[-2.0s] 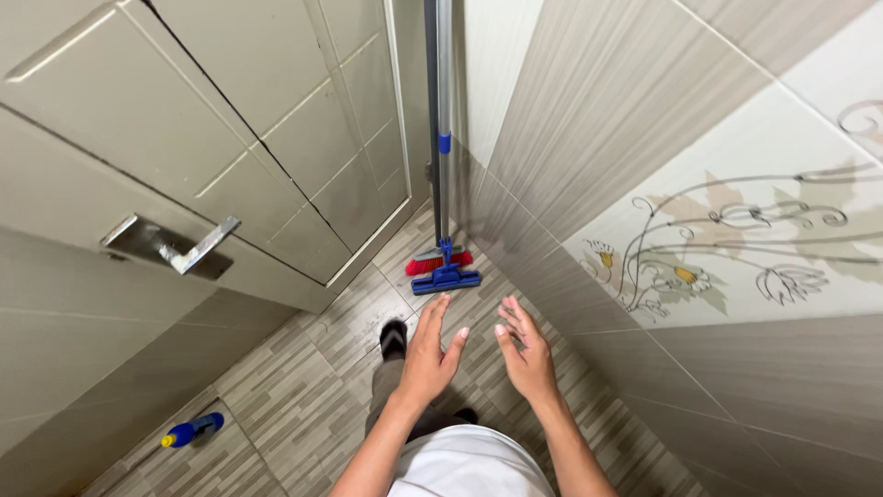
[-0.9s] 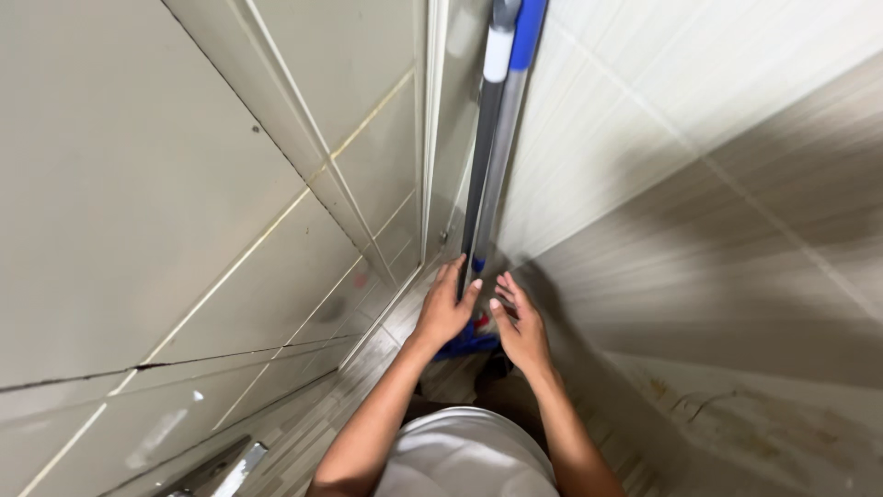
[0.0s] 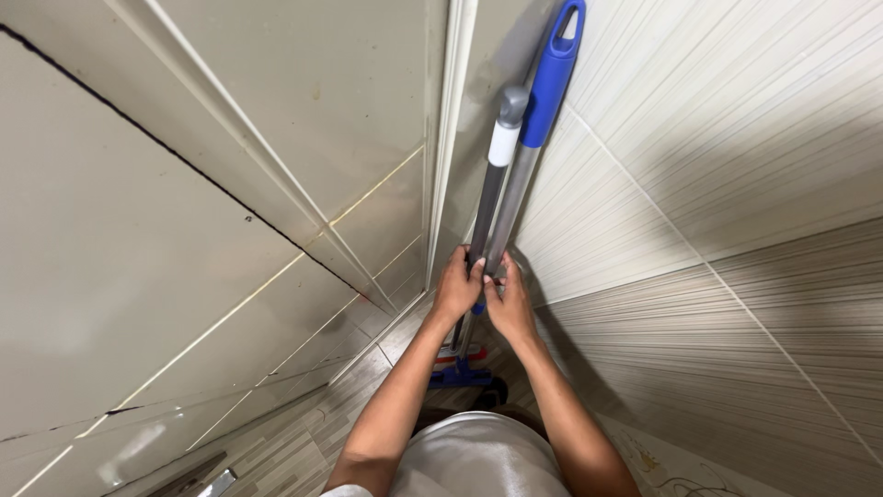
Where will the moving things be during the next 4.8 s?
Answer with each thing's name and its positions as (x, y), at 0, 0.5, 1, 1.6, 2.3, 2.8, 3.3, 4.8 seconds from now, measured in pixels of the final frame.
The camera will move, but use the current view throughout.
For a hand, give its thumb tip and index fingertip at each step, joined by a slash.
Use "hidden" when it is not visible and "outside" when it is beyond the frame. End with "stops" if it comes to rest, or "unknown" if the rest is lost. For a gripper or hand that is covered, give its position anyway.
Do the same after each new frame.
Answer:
red scrub brush with dark gray handle: (481, 232) (446, 284) (446, 297) (476, 355) (495, 404) (464, 411) (368, 397) (409, 327)
blue squeegee mop with silver handle: (498, 246) (501, 252) (493, 228) stops
left hand: (481, 260)/(471, 248) (465, 287)/(458, 303) (448, 298)/(444, 299) (491, 351)/(486, 345) (494, 388)/(491, 379) (449, 397)/(437, 377) (327, 365)/(295, 358) (438, 325)/(433, 325)
right hand: (485, 279)/(504, 248) (481, 274)/(509, 250) (470, 290)/(495, 251) (489, 348)/(497, 356) (532, 415)/(533, 419) (514, 394)/(517, 407) (378, 360)/(382, 368) (444, 256)/(455, 264)

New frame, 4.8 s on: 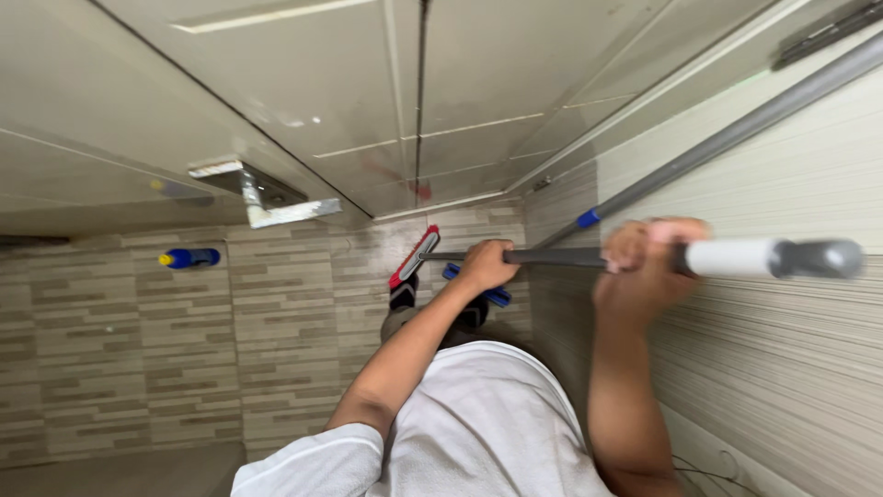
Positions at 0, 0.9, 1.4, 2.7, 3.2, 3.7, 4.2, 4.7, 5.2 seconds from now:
red scrub brush with dark gray handle: (531, 257) (590, 259) (623, 262) (647, 266) (587, 237) (467, 267) (383, 328) (323, 377) (312, 405)
blue squeegee mop with silver handle: (617, 202) (617, 202) (617, 202) (617, 202) (617, 202) (635, 205) (518, 232) (423, 254) (380, 262)
left hand: (519, 263)/(511, 259) (562, 251)/(558, 254) (606, 259)/(593, 261) (616, 264)/(611, 258) (595, 231)/(584, 232) (508, 244)/(502, 254) (414, 289)/(419, 305) (354, 344)/(353, 363) (318, 365)/(308, 395)
right hand: (657, 223)/(663, 238) (790, 260)/(756, 272) outside/(843, 299) outside/(865, 303) (740, 215)/(754, 187) (638, 185)/(651, 183) (503, 245)/(509, 232) (408, 269)/(411, 254) (364, 268)/(373, 249)

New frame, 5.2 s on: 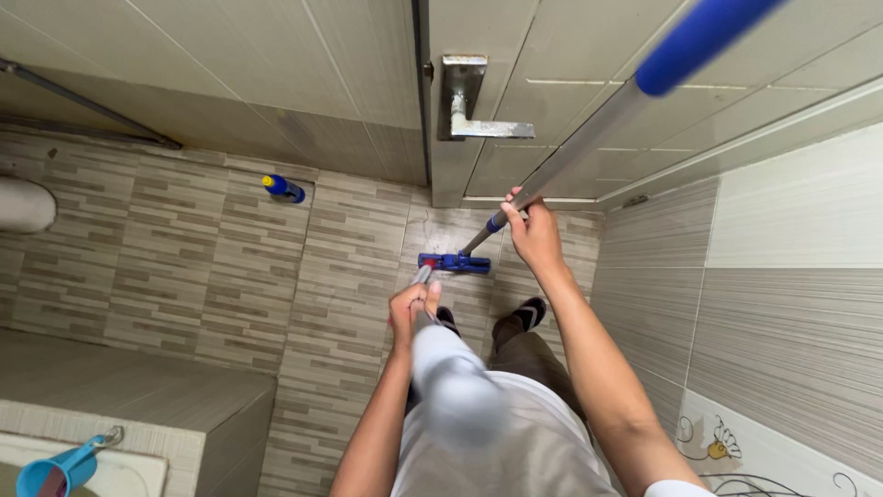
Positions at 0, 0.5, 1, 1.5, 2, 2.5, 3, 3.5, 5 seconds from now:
red scrub brush with dark gray handle: (422, 320) (427, 313) (421, 318) (482, 312) (629, 345) (786, 339) (795, 333) (829, 329) (732, 288)
blue squeegee mop with silver handle: (510, 208) (491, 180) (487, 175) (483, 178) (481, 186) stops
left hand: (436, 285)/(420, 310) (434, 284)/(416, 309) (456, 287)/(445, 308) (493, 293)/(475, 312) (612, 331)/(584, 336) (727, 325)/(718, 321) (732, 312)/(710, 316) (762, 310)/(742, 308) (681, 292)/(663, 287)
right hand: (506, 204)/(515, 191) (484, 171)/(493, 165) (477, 172)/(490, 170) (486, 176)/(509, 155) outside/(853, 365) outside outside outside outside

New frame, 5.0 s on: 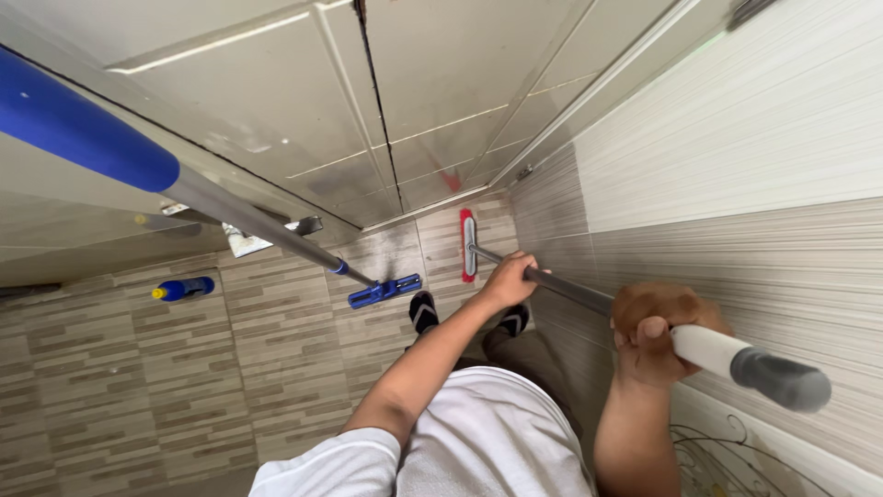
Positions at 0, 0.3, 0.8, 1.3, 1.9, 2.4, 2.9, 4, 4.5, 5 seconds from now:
red scrub brush with dark gray handle: (552, 282) (552, 253) (573, 251) (561, 252) (590, 252) (557, 259) (578, 251) (573, 254) (595, 244) (568, 252)
left hand: (546, 276)/(530, 276) (541, 256)/(535, 251) (562, 249)/(552, 249) (542, 255)/(542, 244) (561, 256)/(563, 245) (529, 265)/(530, 254) (573, 253)/(568, 246) (557, 260)/(555, 251) (560, 254)/(558, 246) (567, 253)/(559, 247)
right hand: (658, 324)/(650, 332) (576, 248)/(585, 252) (602, 238)/(615, 264) (592, 242)/(601, 264) (644, 238)/(644, 261) (607, 245)/(613, 272) (607, 247)/(614, 262) (606, 239)/(618, 265) (671, 210)/(664, 241) (581, 245)/(598, 265)

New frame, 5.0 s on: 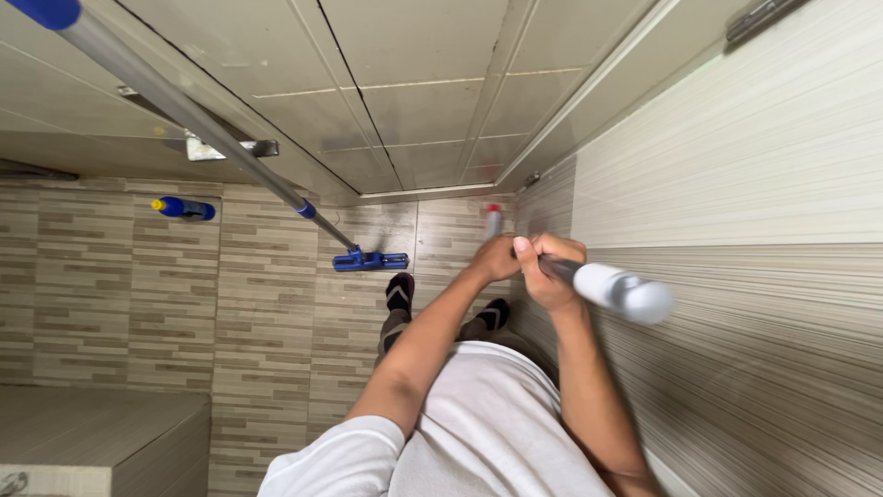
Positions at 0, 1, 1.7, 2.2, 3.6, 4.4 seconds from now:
red scrub brush with dark gray handle: (521, 251) (524, 253) (509, 253) (474, 246) (550, 250) (532, 254)
left hand: (530, 256)/(527, 250) (526, 260)/(531, 249) (506, 259)/(505, 257) (483, 258)/(479, 256) (527, 254)/(528, 249) (521, 258)/(518, 253)
right hand: (516, 240)/(531, 264) (527, 244)/(536, 270) (543, 231)/(536, 261) (469, 236)/(475, 264) (596, 230)/(596, 260) (557, 236)/(561, 265)

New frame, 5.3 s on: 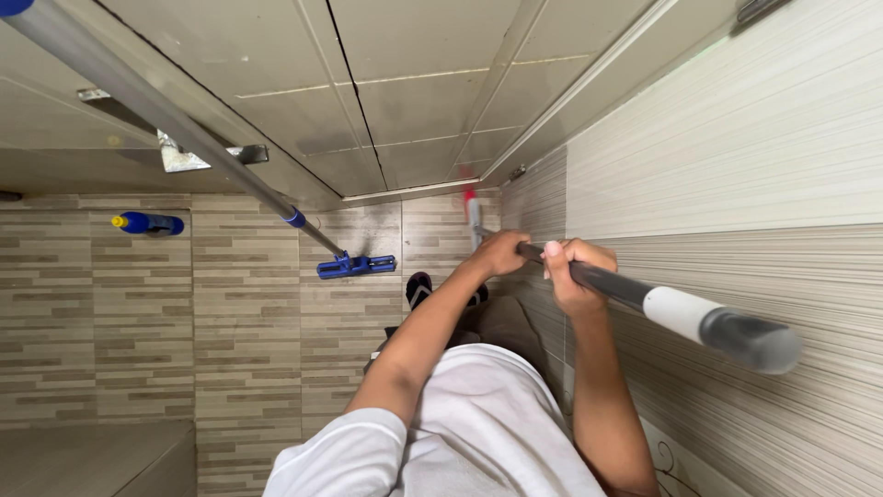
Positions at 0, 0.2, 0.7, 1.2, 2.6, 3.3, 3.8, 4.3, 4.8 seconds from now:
red scrub brush with dark gray handle: (533, 253) (520, 253) (559, 249) (518, 250) (525, 250) (502, 250) (544, 252) (517, 261) (554, 275)
left hand: (523, 258)/(523, 253) (506, 257)/(506, 253) (538, 256)/(534, 259) (509, 253)/(509, 250) (500, 255)/(503, 250) (497, 257)/(500, 249) (520, 257)/(520, 257) (511, 267)/(514, 258) (528, 278)/(533, 263)
right hand: (550, 242)/(558, 271) (547, 242)/(554, 272) (623, 224)/(618, 257) (544, 234)/(552, 266) (583, 225)/(580, 256) (518, 240)/(528, 268) (595, 236)/(591, 269) (535, 255)/(546, 282) (610, 263)/(607, 291)

